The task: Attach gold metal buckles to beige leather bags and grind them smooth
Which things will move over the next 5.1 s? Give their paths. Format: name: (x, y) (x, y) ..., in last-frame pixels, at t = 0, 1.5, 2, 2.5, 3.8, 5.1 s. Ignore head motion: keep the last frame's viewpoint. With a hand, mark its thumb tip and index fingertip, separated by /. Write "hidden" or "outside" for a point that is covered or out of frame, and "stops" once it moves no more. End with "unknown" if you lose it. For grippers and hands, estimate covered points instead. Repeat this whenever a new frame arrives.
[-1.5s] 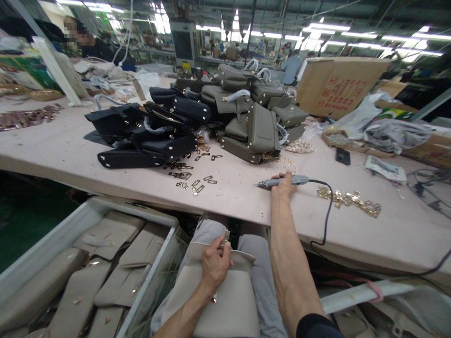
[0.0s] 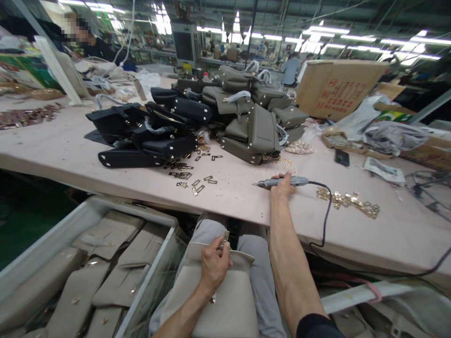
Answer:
grey corded rotary tool: (283, 182) (295, 197) (269, 233) (264, 233) (249, 239) (259, 253)
beige leather bag: (215, 296) (218, 292) (215, 299) (215, 297) (213, 298) (214, 306)
gold metal buckle: (225, 238) (228, 238) (228, 241) (227, 240) (224, 243) (226, 248)
left hand: (229, 242)/(228, 238) (232, 246)/(230, 240) (232, 246)/(234, 246) (231, 245)/(233, 245) (232, 249)/(233, 244) (229, 254)/(230, 243)
right hand: (294, 170)/(288, 177) (301, 184)/(294, 189) (267, 214)/(266, 220) (260, 218)/(261, 220) (233, 229)/(236, 232) (241, 236)/(243, 240)

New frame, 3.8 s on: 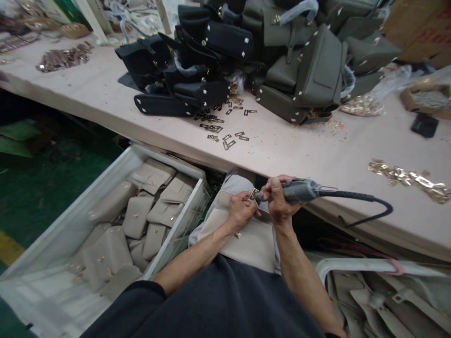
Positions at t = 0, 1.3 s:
grey corded rotary tool: (290, 192) (302, 204)
right hand: (273, 179)/(275, 184) (285, 185)/(283, 191)

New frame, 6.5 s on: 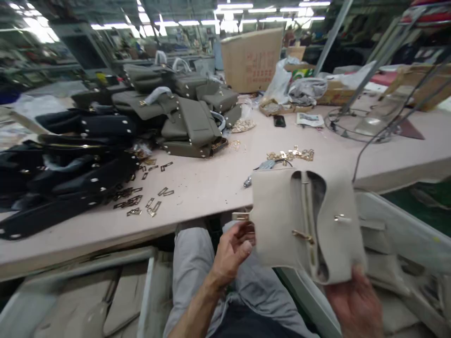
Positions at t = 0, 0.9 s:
beige leather bag: (307, 225) (222, 269)
gold metal buckle: (241, 217) (179, 238)
left hand: (253, 244)/(253, 227) (196, 259)/(202, 243)
right hand: (352, 264)/(339, 245) (251, 258)/(250, 239)

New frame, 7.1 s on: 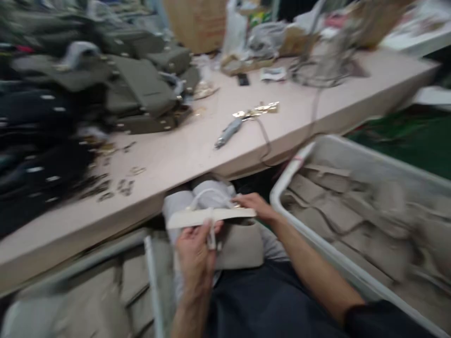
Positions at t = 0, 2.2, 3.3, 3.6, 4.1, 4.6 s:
beige leather bag: (225, 237) hidden (198, 227) (195, 244) (192, 256) (194, 255)
gold metal buckle: hidden hidden (254, 126) (221, 169) (186, 222) (191, 224)
right hand: (234, 200)/(228, 207) (248, 116)/(249, 116) (254, 128)/(258, 125) (222, 170)/(223, 162) (188, 223)/(194, 223) (186, 220)/(190, 214)

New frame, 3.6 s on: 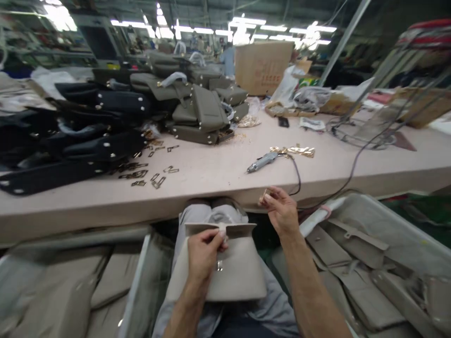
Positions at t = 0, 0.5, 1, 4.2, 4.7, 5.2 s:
beige leather bag: (220, 263) (213, 275) (214, 275) hidden hidden (215, 296)
gold metal buckle: (266, 194) (217, 234) (221, 239) hidden hidden (216, 242)
left hand: (228, 229)/(227, 232) (222, 236)/(222, 234) (224, 239)/(224, 233) unknown
right hand: (267, 195)/(269, 188) (219, 236)/(225, 239) (220, 232)/(223, 227) unknown

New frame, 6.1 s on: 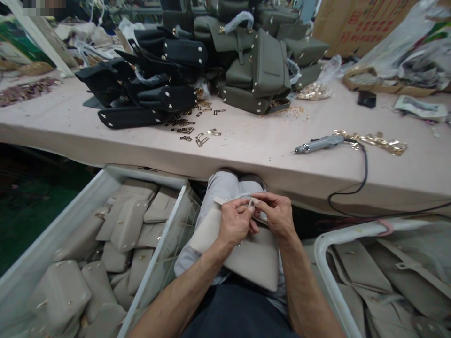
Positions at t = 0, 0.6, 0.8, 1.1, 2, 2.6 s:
beige leather bag: (240, 246) (240, 247) (239, 249) (239, 247) (237, 277) (227, 308)
gold metal buckle: (252, 204) (252, 205) (252, 205) (252, 207) (239, 230) (228, 252)
left hand: (261, 205)/(256, 203) (262, 209)/(256, 204) (261, 210)/(255, 204) (258, 211)/(253, 201) (248, 230)/(243, 221) (234, 257)/(233, 243)
right hand: (254, 201)/(251, 196) (253, 201)/(252, 201) (252, 200)/(252, 200) (252, 200)/(253, 198) (240, 222)/(241, 224) (227, 253)/(229, 248)

